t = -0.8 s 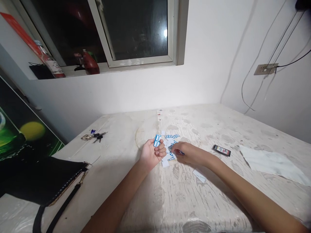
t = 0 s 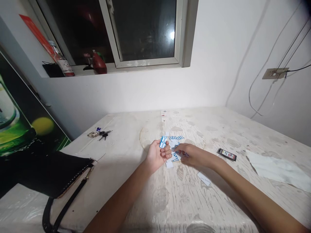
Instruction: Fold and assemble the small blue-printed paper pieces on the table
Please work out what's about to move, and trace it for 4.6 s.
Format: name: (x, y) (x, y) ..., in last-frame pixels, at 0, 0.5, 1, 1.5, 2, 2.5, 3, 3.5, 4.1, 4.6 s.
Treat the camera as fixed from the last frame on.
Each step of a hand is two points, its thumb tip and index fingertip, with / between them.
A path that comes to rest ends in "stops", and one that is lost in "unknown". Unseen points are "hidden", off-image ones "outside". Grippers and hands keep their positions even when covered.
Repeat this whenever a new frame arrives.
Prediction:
small stack of blue-printed paper pieces: (163, 142) (163, 142) (171, 149) (176, 157) (178, 156) (178, 154) (177, 156) (181, 146) stops
blue-printed paper piece: (175, 150) (178, 148) (181, 148) (178, 153) (178, 151) (180, 150) hidden hidden hidden hidden
left hand: (163, 141)/(166, 143) (164, 141)/(167, 144) (172, 147)/(174, 152) (177, 149)/(180, 157) (181, 155)/(181, 156) (178, 153)/(184, 156) (178, 152)/(180, 157) (178, 147)/(188, 153) (180, 146)/(183, 153) (178, 144)/(182, 155)
right hand: (186, 158)/(177, 157) (186, 148)/(175, 151) (181, 143)/(181, 144) (177, 148)/(179, 149) (180, 149)/(180, 150) (182, 147)/(179, 148) (181, 150)/(175, 148) (185, 144)/(179, 140) (182, 145)/(177, 141) (182, 145)/(176, 143)

